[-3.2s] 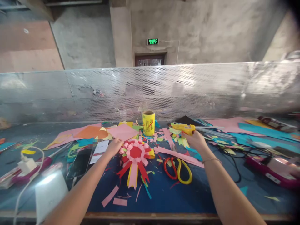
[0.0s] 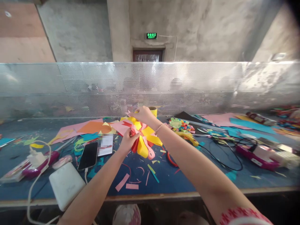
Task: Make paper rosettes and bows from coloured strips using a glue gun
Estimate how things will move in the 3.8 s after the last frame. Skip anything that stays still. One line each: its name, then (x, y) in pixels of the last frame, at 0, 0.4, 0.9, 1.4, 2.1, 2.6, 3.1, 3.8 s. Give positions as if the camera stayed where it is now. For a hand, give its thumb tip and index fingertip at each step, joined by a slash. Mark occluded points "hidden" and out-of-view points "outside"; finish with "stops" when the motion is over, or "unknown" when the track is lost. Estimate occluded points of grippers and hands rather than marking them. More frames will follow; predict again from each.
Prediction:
pink, red and yellow paper rosette: (140, 134) (138, 134) (138, 137) (139, 140) (139, 140) (137, 141) (138, 141) (140, 142)
left hand: (141, 133)/(138, 131) (135, 129)/(133, 130) (135, 131)/(135, 130) (136, 130)/(135, 128) (134, 130)/(132, 132) stops
right hand: (127, 113)/(136, 118) (135, 120)/(137, 120) (143, 129)/(142, 124) (144, 134)/(140, 128) (144, 138)/(139, 134) (145, 137)/(141, 133) (145, 137)/(142, 133) (149, 136)/(146, 131)

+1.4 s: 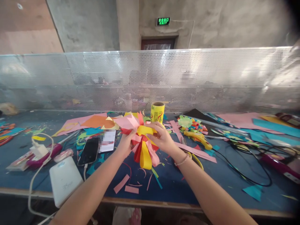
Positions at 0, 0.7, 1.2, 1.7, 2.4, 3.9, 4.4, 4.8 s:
pink, red and yellow paper rosette: (142, 139) (141, 140) (140, 140) (140, 140) (142, 141) (146, 139) (147, 139) (146, 135)
left hand: (139, 128)/(138, 125) (136, 129)/(134, 130) (134, 128)/(132, 131) (132, 129)/(132, 131) (135, 129)/(133, 131) (141, 137)/(138, 134) (139, 138)/(139, 134) (137, 132)/(138, 132)
right hand: (147, 134)/(143, 127) (147, 138)/(142, 134) (148, 137)/(145, 132) (149, 137)/(146, 132) (153, 136)/(150, 130) (160, 137)/(151, 130) (151, 139)/(145, 130) (148, 140)/(143, 135)

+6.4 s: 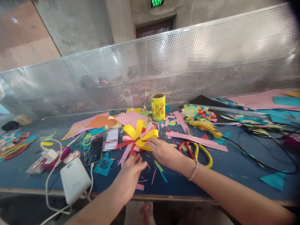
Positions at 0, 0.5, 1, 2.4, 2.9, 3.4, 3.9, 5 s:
pink, red and yellow paper rosette: (138, 139) (138, 142) (138, 140) (138, 141) (138, 140) (137, 131) (133, 126) (137, 132)
left hand: (146, 163)/(141, 153) (139, 150)/(144, 151) (138, 153)/(145, 152) (139, 157)/(144, 154) (149, 162)/(143, 147) (131, 140)/(130, 140) (127, 132)/(125, 130) (129, 136)/(125, 132)
right hand: (152, 150)/(144, 147) (158, 152)/(148, 151) (155, 151)/(149, 150) (158, 150)/(152, 149) (153, 143)/(151, 142) (147, 126)/(146, 125) (150, 129)/(152, 120) (150, 132)/(150, 129)

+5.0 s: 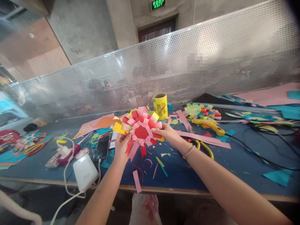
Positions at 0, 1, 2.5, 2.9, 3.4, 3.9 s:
pink, red and yellow paper rosette: (139, 129) (142, 132) (146, 133) (150, 129) (155, 130) (154, 127)
left hand: (132, 133)/(129, 130) (127, 136)/(123, 135) (130, 121)/(130, 117) (137, 118)/(136, 116) (138, 122)/(138, 121) (139, 131)/(138, 117)
right hand: (151, 129)/(151, 127) (155, 130)/(158, 126) (158, 126)/(161, 124) (162, 122)/(162, 119) (165, 123)/(164, 119) (166, 119)/(167, 115)

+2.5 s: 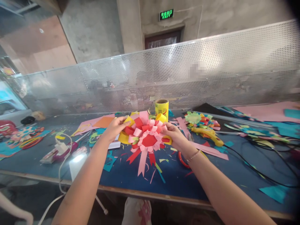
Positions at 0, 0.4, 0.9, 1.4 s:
pink, red and yellow paper rosette: (146, 136) (151, 132) (155, 135) (155, 131)
left hand: (132, 123)/(132, 119) (138, 121)/(138, 119) (139, 124)/(139, 123) (140, 134)/(139, 120)
right hand: (159, 131)/(162, 128) (164, 127)/(164, 124) (166, 128)/(165, 124) (167, 124)/(169, 121)

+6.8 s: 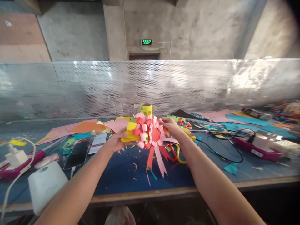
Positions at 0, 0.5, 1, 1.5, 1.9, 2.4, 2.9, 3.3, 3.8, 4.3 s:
pink, red and yellow paper rosette: (148, 133) (145, 127) (141, 126) (135, 128) (135, 128) (137, 129) (136, 128) (137, 128) (138, 128) (139, 128)
left hand: (128, 134)/(133, 127) (129, 124)/(131, 119) (132, 126)/(132, 125) (133, 125)/(131, 124) (135, 126)/(133, 123) (136, 129)/(132, 125) (136, 129)/(132, 126) (135, 130)/(132, 125) (134, 130)/(130, 123) (134, 130)/(130, 126)
right hand: (157, 120)/(159, 124) (154, 119)/(155, 123) (151, 124)/(149, 124) (135, 134)/(138, 124) (141, 128)/(142, 129) (143, 127)/(146, 130) (145, 127)/(146, 130) (146, 127)/(147, 129) (148, 126)/(149, 128) (150, 126)/(150, 127)

